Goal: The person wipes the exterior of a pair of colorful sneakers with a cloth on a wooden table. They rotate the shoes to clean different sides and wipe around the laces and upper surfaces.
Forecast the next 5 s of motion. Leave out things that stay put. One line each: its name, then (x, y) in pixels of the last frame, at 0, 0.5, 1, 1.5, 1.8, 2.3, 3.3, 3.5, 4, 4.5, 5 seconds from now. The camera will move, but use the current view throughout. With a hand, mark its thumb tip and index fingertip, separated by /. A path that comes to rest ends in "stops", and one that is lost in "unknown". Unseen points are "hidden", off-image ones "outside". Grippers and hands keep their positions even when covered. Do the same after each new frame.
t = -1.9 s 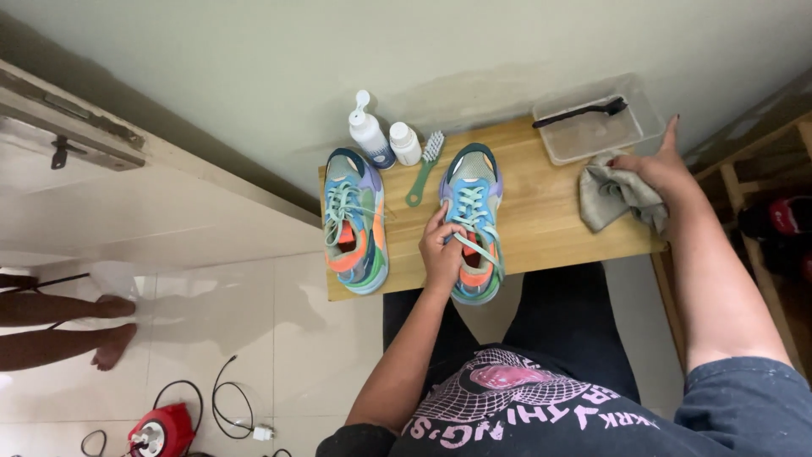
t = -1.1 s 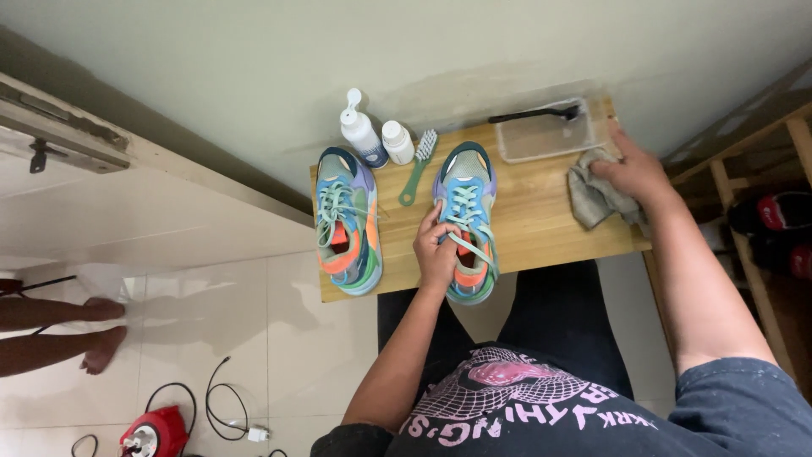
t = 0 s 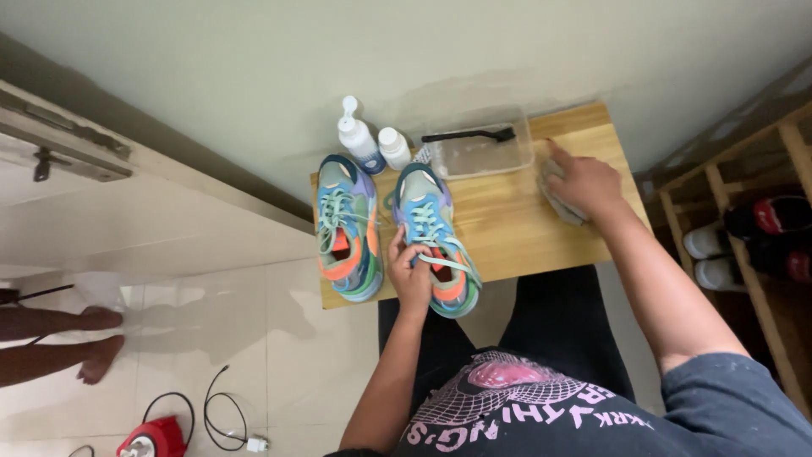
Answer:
multicolored sneaker with mint laces: (434, 237) (433, 237) (432, 237) (432, 233) (433, 232) (433, 234) (474, 230) (471, 231) (470, 233) (472, 245) (473, 244)
gray cleaning cloth: (561, 190) (545, 125) (597, 143) (588, 135) (582, 199) (516, 199) (521, 226) (510, 236) (497, 241) (485, 244) (499, 218)
clear plastic tub with a black brush: (476, 145) (476, 145) (476, 145) (476, 145) (476, 145) (487, 149) (540, 135) stops
left hand: (428, 252)/(430, 254) (427, 250)/(431, 259) (426, 252)/(430, 264) (427, 249)/(431, 261) (429, 246)/(433, 258) (428, 246)/(432, 255) (469, 243)/(471, 245) (467, 241)/(468, 244) (461, 246)/(463, 246) (458, 257)/(468, 247) (463, 255)/(470, 254)
right hand: (548, 179)/(551, 150) (540, 139)/(545, 122) (538, 118)/(544, 111) (604, 123)/(613, 125) (584, 199)/(596, 192) (511, 194)/(522, 173) (522, 216)/(522, 205) (509, 226)/(503, 225) (485, 241)/(479, 233) (492, 247)/(488, 246) (512, 228)/(506, 217)

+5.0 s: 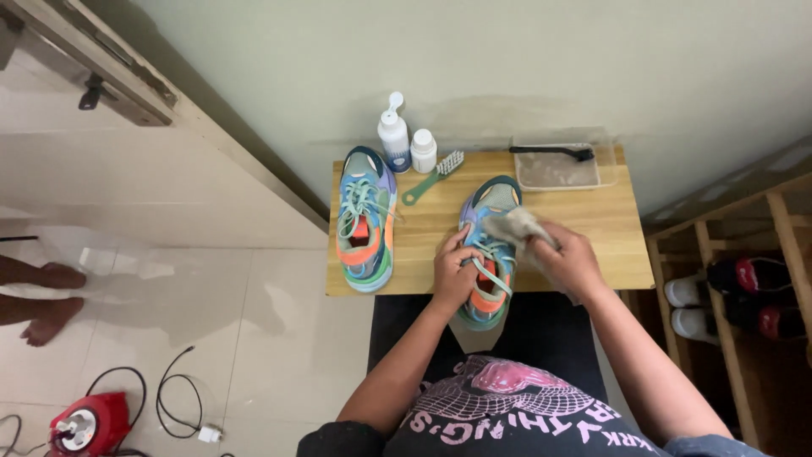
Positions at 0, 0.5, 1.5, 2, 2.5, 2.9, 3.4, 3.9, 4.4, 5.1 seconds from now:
multicolored sneaker with mint laces: (488, 251) (472, 239) stops
multicolored sneaker with mint laces: (367, 218) (367, 218) (361, 221) (362, 232) (469, 256) (541, 272) (550, 261) (544, 264) stops
gray cleaning cloth: (520, 230) (557, 219) (559, 223) (558, 221) (567, 223) (617, 241) (602, 228) stops
left hand: (478, 260)/(485, 261) (457, 243)/(466, 248) (355, 239)/(335, 220) (338, 259)/(336, 228) (428, 291)/(426, 241) (522, 288)/(543, 265) (549, 292)/(558, 265) (515, 177)/(500, 153) (515, 172)/(504, 163) (519, 158)/(515, 149)
right hand: (532, 241)/(526, 230) (559, 237)/(567, 220) (560, 236)/(570, 221) (559, 236)/(566, 222) (566, 237)/(575, 224) (624, 245)/(632, 237) (599, 237)/(609, 228) (578, 250)/(607, 222) stops

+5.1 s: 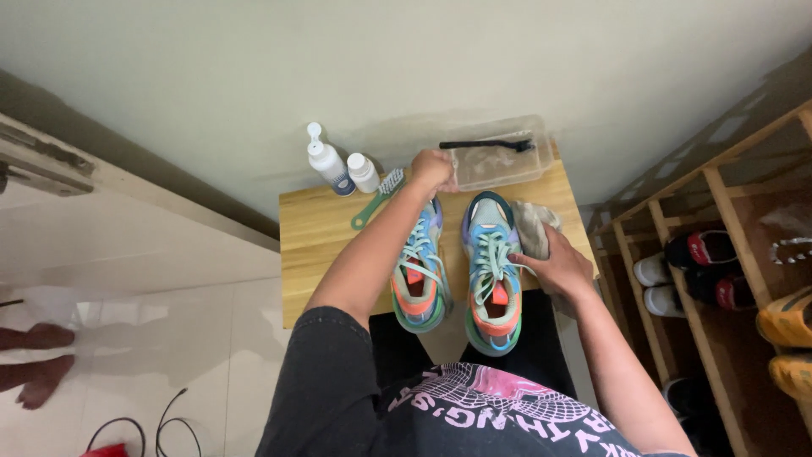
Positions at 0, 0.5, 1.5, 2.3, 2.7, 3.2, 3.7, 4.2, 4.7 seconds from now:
multicolored sneaker with mint laces: (492, 272) (492, 269) (492, 271) (494, 274) (494, 273) (495, 271) (485, 266) (483, 264) (479, 231)
clear plastic tub with a black brush: (497, 155) (491, 141) (265, 247) (300, 218) (311, 206) (304, 204) (302, 196) (292, 197) (292, 197)
left hand: (454, 169)/(452, 161) (428, 158)/(428, 141) (217, 277)/(223, 261) (262, 235)/(263, 229) (277, 224)/(275, 219) (252, 226)/(272, 224) (253, 211)/(257, 215) (344, 274)/(322, 262) (488, 274)/(485, 273)
right hand: (509, 256)/(539, 222) (506, 255)/(538, 221) (507, 257)/(532, 229) (509, 259)/(534, 231) (512, 258)/(536, 232) (512, 256)/(535, 228) (499, 253)/(529, 226) (502, 240)/(526, 224) (515, 236)/(530, 224)

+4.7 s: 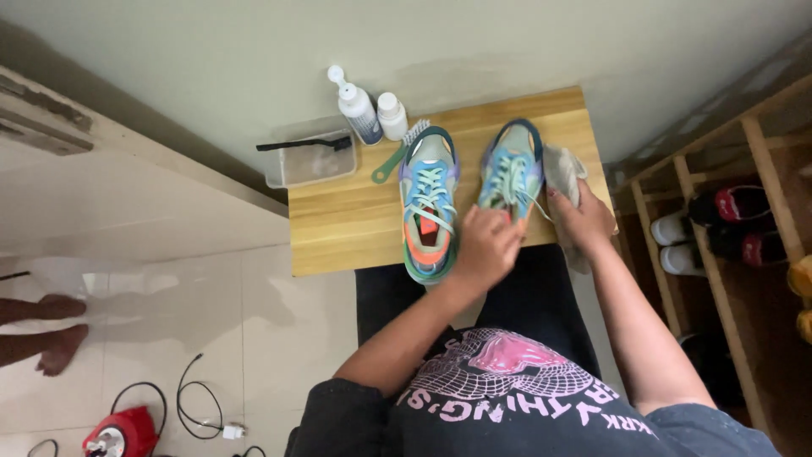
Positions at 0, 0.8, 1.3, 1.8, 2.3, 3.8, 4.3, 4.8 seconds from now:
gray cleaning cloth: (565, 180) (527, 139) (545, 122) (557, 202) (562, 230) hidden (524, 160) (533, 166)
right hand: (547, 194)/(562, 181) (536, 161)/(542, 156) (556, 139)/(559, 120) (551, 229)/(544, 212) (558, 238)/(551, 233) unknown

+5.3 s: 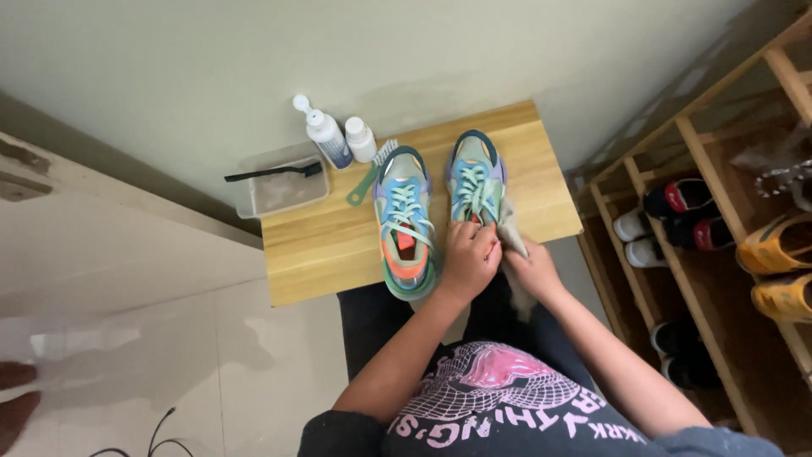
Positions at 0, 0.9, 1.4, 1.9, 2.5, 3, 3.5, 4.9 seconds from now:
gray cleaning cloth: (513, 237) (524, 267) (529, 264) (528, 243) (514, 229) (525, 221) (528, 230) (511, 129)
right hand: (506, 248)/(505, 244) (513, 262)/(512, 257) (520, 257)/(513, 248) (526, 235)/(526, 207) (516, 242)/(501, 216) (528, 236)/(514, 213) (527, 233)/(517, 210) (517, 152)/(508, 135)

